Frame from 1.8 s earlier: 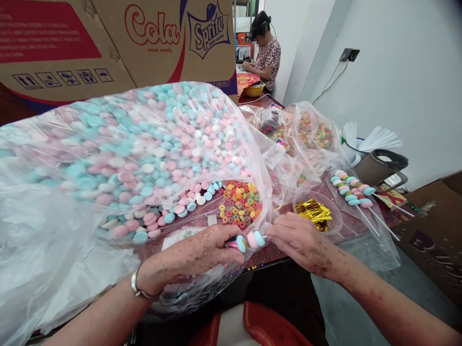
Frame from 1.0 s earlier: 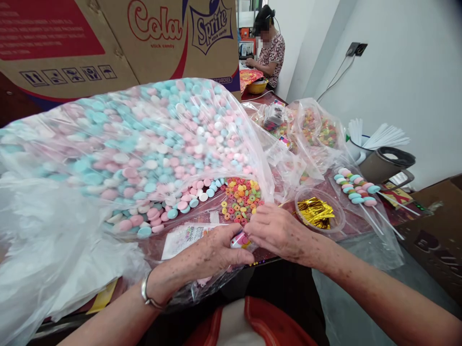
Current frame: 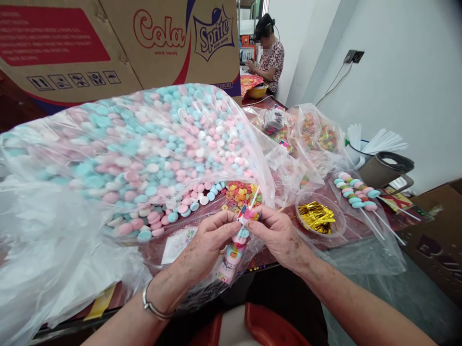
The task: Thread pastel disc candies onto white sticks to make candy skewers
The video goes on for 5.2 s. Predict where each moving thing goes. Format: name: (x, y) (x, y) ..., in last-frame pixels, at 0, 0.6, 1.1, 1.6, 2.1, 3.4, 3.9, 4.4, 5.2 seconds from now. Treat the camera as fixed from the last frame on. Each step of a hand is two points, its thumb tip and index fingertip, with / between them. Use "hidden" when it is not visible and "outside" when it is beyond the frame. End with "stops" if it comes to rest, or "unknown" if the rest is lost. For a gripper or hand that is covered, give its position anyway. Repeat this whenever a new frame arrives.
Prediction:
pastel candy skewer: (237, 246) (228, 261) (226, 269) (243, 237) (232, 243) (238, 250) (239, 254) (240, 255) (244, 261)
printed clear candy wrapper: (234, 253) (223, 268) (217, 276) (240, 241) (231, 246) (232, 256) (233, 258) (235, 259) (241, 264)
left hand: (246, 222)/(242, 230) (246, 240)/(249, 260) (255, 249)/(243, 271) (246, 238)/(247, 243) (242, 229)/(238, 237) (249, 235)/(244, 245) (250, 239)/(246, 250) (252, 242)/(248, 251) (257, 249)/(252, 259)
right hand: (244, 224)/(244, 225) (249, 230)/(242, 239) (254, 254)/(246, 248) (293, 209)/(291, 218) (320, 200)/(313, 203) (329, 202)/(317, 203) (326, 204)/(316, 204) (327, 201)/(318, 202) (330, 193)/(328, 198)

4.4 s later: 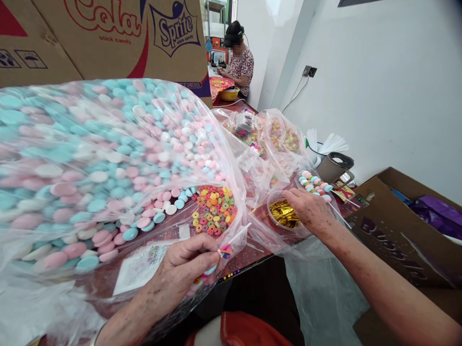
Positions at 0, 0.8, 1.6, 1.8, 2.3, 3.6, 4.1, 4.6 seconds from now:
pastel candy skewer: (209, 270) (212, 277) (216, 252) (213, 251) (209, 257) (179, 228) hidden hidden
printed clear candy wrapper: (203, 276) (209, 282) (211, 261) (208, 260) (204, 265) (179, 220) hidden hidden
gold twist tie: hidden (293, 191) (224, 229) (222, 226) (214, 233) (180, 244) hidden hidden
left hand: (221, 253)/(218, 263) (226, 261)/(221, 273) (227, 231)/(222, 228) (223, 228)/(219, 229) (224, 237)/(223, 240) (168, 217)/(186, 227) unknown
right hand: (293, 201)/(286, 202) (295, 193)/(293, 198) (236, 228)/(230, 233) (231, 228)/(225, 234) (225, 243)/(216, 238) (186, 239)/(186, 251) (198, 252)/(203, 268) (207, 253)/(210, 268)

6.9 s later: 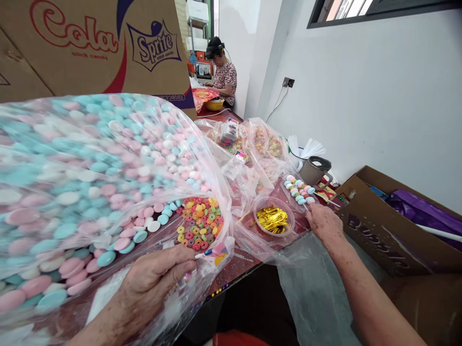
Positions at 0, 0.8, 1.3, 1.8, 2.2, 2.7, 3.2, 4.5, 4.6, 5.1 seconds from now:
pastel candy skewer: (297, 195) (237, 237) (231, 254) (216, 265) (207, 276) (199, 289) (195, 296) (178, 296) (176, 296) (185, 298)
printed clear candy wrapper: (195, 266) (176, 280) (176, 292) (170, 311) (170, 330) (173, 323) (173, 313) (174, 301) (174, 299) (186, 302)
left hand: (191, 263)/(196, 262) (185, 263)/(185, 277) (188, 269)/(183, 289) (205, 285)/(205, 292) (210, 295)/(212, 278) (209, 315)/(201, 262) (186, 324)/(183, 303) (177, 327)/(176, 310) (179, 324)/(174, 308) (210, 310)/(207, 286)
right hand: (306, 209)/(309, 215) (284, 232)/(272, 230) (278, 236)/(266, 236) (261, 239)/(253, 243) (247, 245)/(245, 253) (242, 251)/(243, 264) (239, 258)/(242, 270) (221, 254)/(229, 264) (220, 254)/(224, 265) (204, 276)/(214, 281)

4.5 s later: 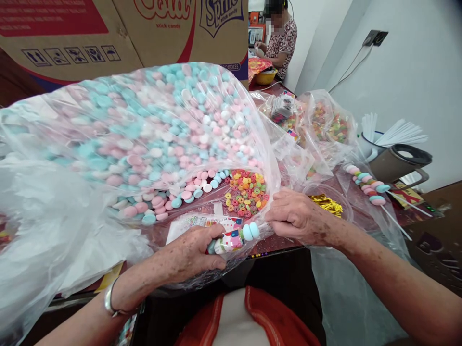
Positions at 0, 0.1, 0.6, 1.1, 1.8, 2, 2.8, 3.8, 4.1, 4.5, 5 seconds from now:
pastel candy skewer: (231, 240) (230, 240) (236, 244) (231, 245) (230, 245) (226, 254) (227, 258) (235, 242) (242, 244) (253, 242) (245, 237)
printed clear candy wrapper: (222, 244) (222, 242) (233, 247) (229, 248) (227, 251) (223, 260) (221, 262) (231, 249) (238, 250) (250, 250) (243, 244)
gold twist tie: hidden hidden hidden hidden hidden hidden hidden hidden (327, 185) (268, 217) (256, 208)
left hand: (226, 262)/(224, 250) (227, 260)/(223, 249) (254, 260)/(251, 242) (242, 217)/(240, 232) (244, 223)/(239, 228) (242, 234)/(249, 238) (256, 246)/(246, 258) (253, 223)/(245, 231) (259, 228)/(254, 232) (270, 219)/(262, 220) (259, 214)/(259, 217)
right hand: (269, 220)/(274, 231) (268, 219)/(270, 230) (250, 233)/(257, 240) (251, 218)/(253, 226) (243, 227)/(240, 214) (247, 231)/(240, 235) (255, 245)/(252, 242) (330, 196)/(321, 199) (326, 188)/(320, 194) (269, 216)/(266, 225) (261, 224)/(254, 223)

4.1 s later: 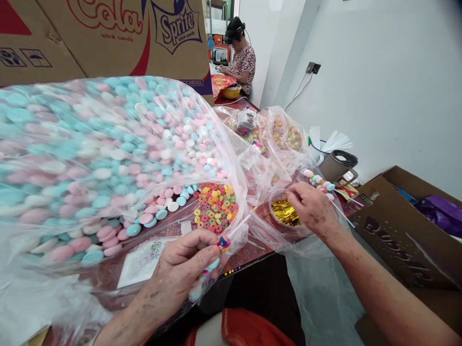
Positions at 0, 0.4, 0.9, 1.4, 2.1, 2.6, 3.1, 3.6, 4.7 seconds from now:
pastel candy skewer: (206, 270) (220, 265) (213, 260) (211, 269) (199, 291) hidden hidden hidden hidden
printed clear candy wrapper: (202, 279) (217, 274) (210, 269) (209, 274) (199, 300) hidden hidden hidden hidden
gold twist tie: (288, 192) (235, 234) (223, 225) (215, 229) (199, 237) hidden hidden hidden hidden
printed clear candy wrapper: (146, 261) (146, 261) (146, 261) (146, 261) (146, 261) (146, 261) (146, 261) (174, 263) (187, 266)
left hand: (224, 249)/(220, 253) (235, 236)/(230, 238) (227, 231)/(227, 235) (223, 256)/(227, 261) (129, 238)/(185, 246) unknown
right hand: (287, 195)/(284, 201) (236, 232)/(234, 242) (228, 243)/(223, 241) (227, 253)/(226, 254) (202, 228)/(202, 238) (143, 331)/outside (200, 265)/(200, 280) (216, 258)/(215, 271) (213, 245)/(212, 249)

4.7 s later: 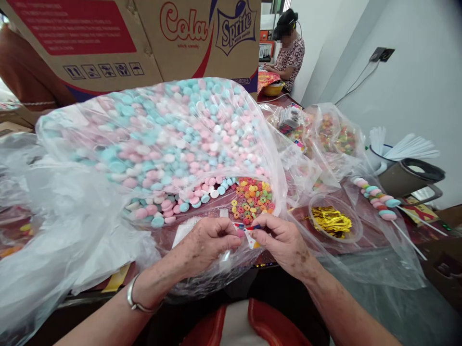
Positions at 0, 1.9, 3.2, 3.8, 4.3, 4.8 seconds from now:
pastel candy skewer: (381, 196) (389, 189) (289, 239) (275, 236) (265, 244) (258, 248)
printed clear candy wrapper: (232, 242) hidden (244, 245) (234, 248) (229, 260) (233, 265)
right hand: (253, 231)/(251, 234) (412, 204)/(406, 212) (330, 235)/(325, 239) (319, 232)/(315, 238) (302, 237)/(301, 244) (288, 238)/(297, 249)

